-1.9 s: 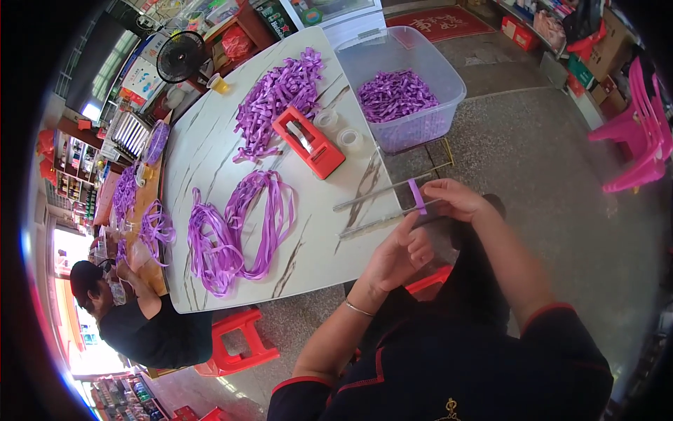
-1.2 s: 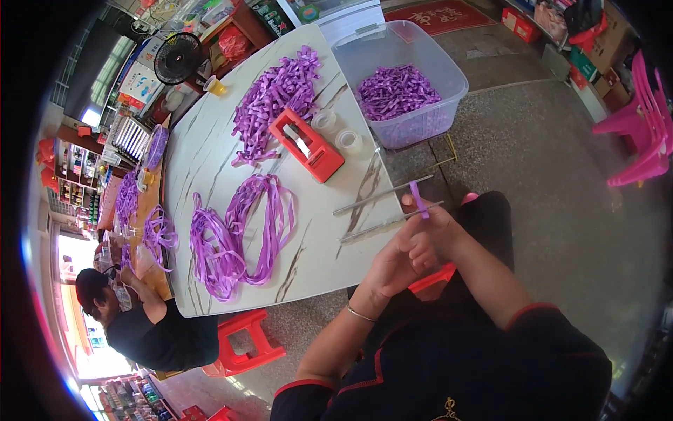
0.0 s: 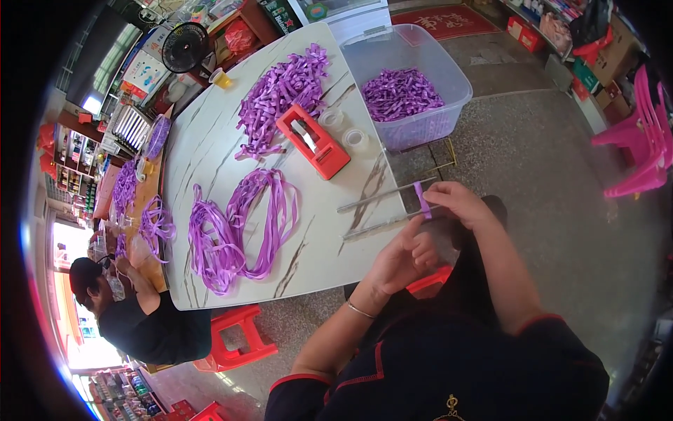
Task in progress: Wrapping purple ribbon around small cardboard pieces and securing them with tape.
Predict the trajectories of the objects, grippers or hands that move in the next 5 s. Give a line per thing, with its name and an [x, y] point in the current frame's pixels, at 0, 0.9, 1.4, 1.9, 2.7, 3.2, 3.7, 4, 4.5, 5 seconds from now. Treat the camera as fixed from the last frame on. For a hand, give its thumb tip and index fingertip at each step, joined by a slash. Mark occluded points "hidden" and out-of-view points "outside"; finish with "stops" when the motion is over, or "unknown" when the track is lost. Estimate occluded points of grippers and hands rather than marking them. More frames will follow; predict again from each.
purple ribbon: [423, 200] [440, 198] [427, 232] [341, 173] hidden hidden hidden hidden hidden hidden
purple ribbon: hidden hidden hidden hidden [253, 182] [216, 184] [143, 153] [152, 138] [134, 134] [408, 310]
left hand: [417, 240]/[430, 215] [417, 232]/[435, 216] [424, 232]/[431, 214] [316, 177]/[315, 170] [247, 185]/[250, 181] [200, 163]/[197, 159] [82, 123]/[80, 119] [88, 104]/[87, 98] unknown
right hand: [426, 193]/[429, 198] [438, 181]/[431, 192] [431, 241]/[410, 207] [388, 236]/[376, 214] [379, 255]/[372, 247] [378, 254]/[373, 246] [378, 254]/[371, 245] [379, 250]/[369, 241] [389, 248]/[375, 231] [477, 237]/[465, 216]

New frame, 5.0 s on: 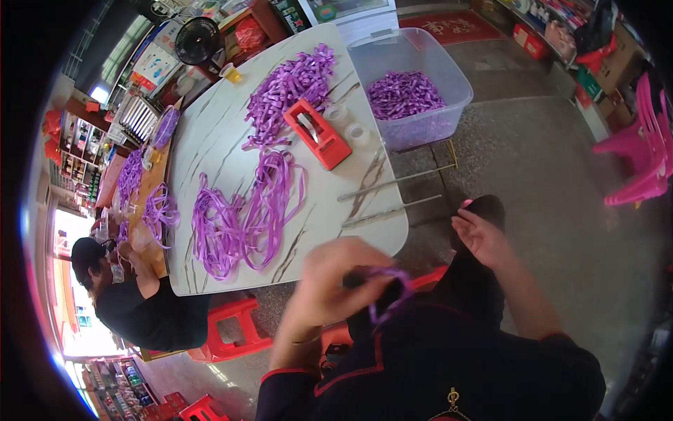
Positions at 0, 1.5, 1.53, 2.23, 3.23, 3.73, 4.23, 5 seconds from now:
purple ribbon: [397, 286] [438, 230] [438, 229] [460, 228] [469, 201] [441, 197] [424, 224] [429, 231]
left hand: [385, 278]/[381, 261] [420, 235]/[419, 226] [419, 234]/[418, 225] [443, 241]/[444, 213] [456, 216]/[457, 220] [386, 165]/[395, 182] [374, 143]/[377, 154] [383, 144]/[384, 157]
right hand: [472, 233]/[461, 212] [455, 234]/[453, 238] [457, 235]/[455, 238] [474, 232]/[472, 233] [455, 239]/[448, 230] [476, 264]/[474, 257] [458, 308]/[451, 304] [457, 313]/[451, 310]

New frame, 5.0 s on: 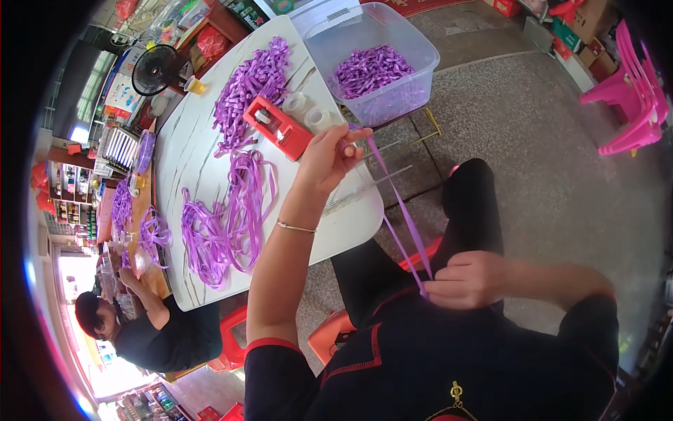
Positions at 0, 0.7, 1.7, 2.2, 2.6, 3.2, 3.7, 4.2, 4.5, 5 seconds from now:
purple ribbon: [402, 206] [409, 186] [428, 210] [410, 208] [410, 223] [425, 174] [392, 158] [393, 172] [407, 205] [419, 226]
left hand: [341, 125]/[343, 138] [318, 173]/[320, 186] [383, 216]/[381, 234] [400, 223]/[397, 233] [400, 223]/[393, 238] [379, 161]/[379, 153] [377, 147]/[377, 144] [384, 151]/[377, 148] [384, 149]/[375, 146] [381, 145]/[372, 145]
right hand: [447, 290]/[440, 288] [482, 222]/[482, 201] [405, 229]/[404, 204] [424, 213]/[427, 224] [424, 221]/[422, 211] [434, 170]/[433, 175] [399, 166]/[395, 168] [406, 202]/[401, 204] [435, 272]/[432, 271] [449, 317]/[448, 311]

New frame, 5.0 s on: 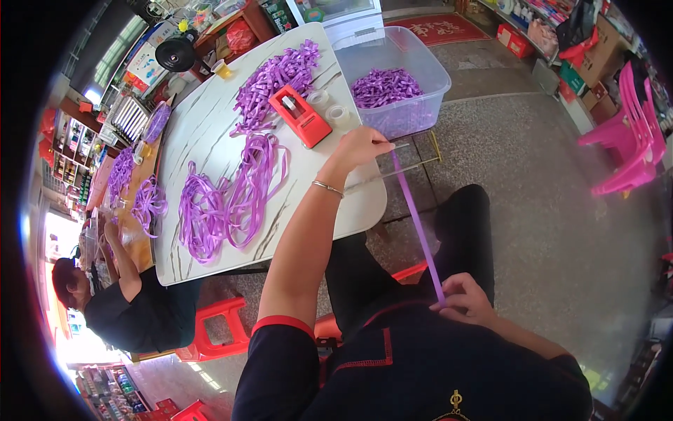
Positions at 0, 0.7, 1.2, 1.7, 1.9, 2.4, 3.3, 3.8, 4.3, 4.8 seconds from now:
purple ribbon: [417, 223] [428, 209] [380, 110] [405, 178] [404, 189] [396, 162] [397, 169] [398, 167] stops
left hand: [391, 148]/[382, 148] [390, 149]/[383, 149] [384, 149]/[380, 150] [392, 151]/[390, 148] [389, 154]/[386, 151] [388, 150]/[385, 150] [390, 151]/[385, 151] [390, 151]/[381, 154] [390, 186]/[401, 182] [393, 189]/[401, 179]
right hand: [439, 315]/[438, 308] [468, 286]/[453, 267] [364, 50]/[353, 62] [398, 166]/[393, 169] [420, 227]/[413, 230] [415, 166]/[403, 162] [402, 184]/[401, 187] stops

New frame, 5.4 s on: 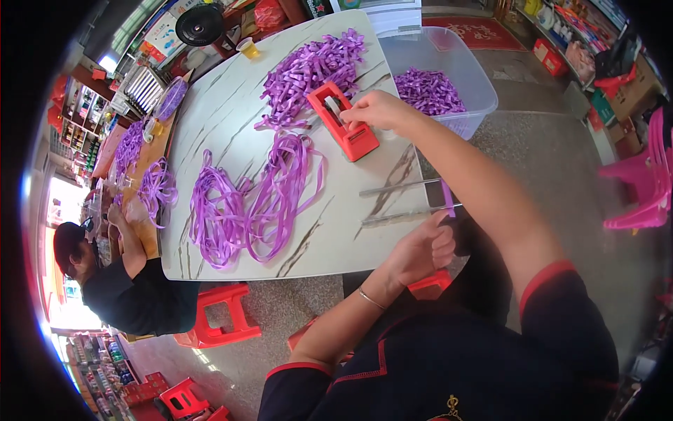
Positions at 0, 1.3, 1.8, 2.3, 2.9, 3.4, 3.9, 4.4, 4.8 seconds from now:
right hand: [345, 116]/[351, 120] [413, 160]/[418, 159] [449, 192]/[453, 187] [451, 195]/[457, 179] [452, 192]/[447, 200] [436, 195]/[426, 196] [449, 187]/[447, 193] [457, 186]/[448, 197] [451, 192]/[445, 200]

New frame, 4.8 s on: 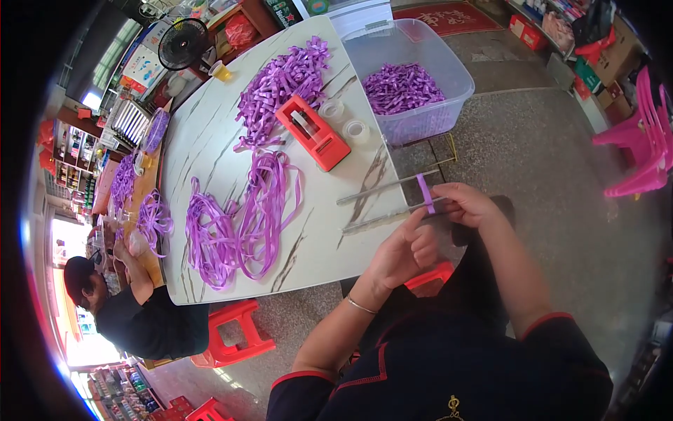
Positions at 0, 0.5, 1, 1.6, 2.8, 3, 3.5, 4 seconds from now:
purple ribbon: [426, 194] [425, 195] [425, 194] [424, 195] [435, 192] [484, 197] [400, 228] hidden
left hand: [419, 232]/[434, 207] [419, 231]/[438, 207] [418, 232]/[433, 207] [419, 233]/[431, 209] [420, 222]/[440, 210] [441, 224]/[453, 210] [387, 228]/[389, 221] [240, 160]/[238, 157]
right hand: [434, 186]/[429, 195] [416, 194]/[411, 202] [435, 182]/[429, 193] [427, 188]/[437, 193] [429, 173]/[427, 184] [477, 181]/[471, 197] [404, 233]/[404, 250] [389, 239]/[383, 236]

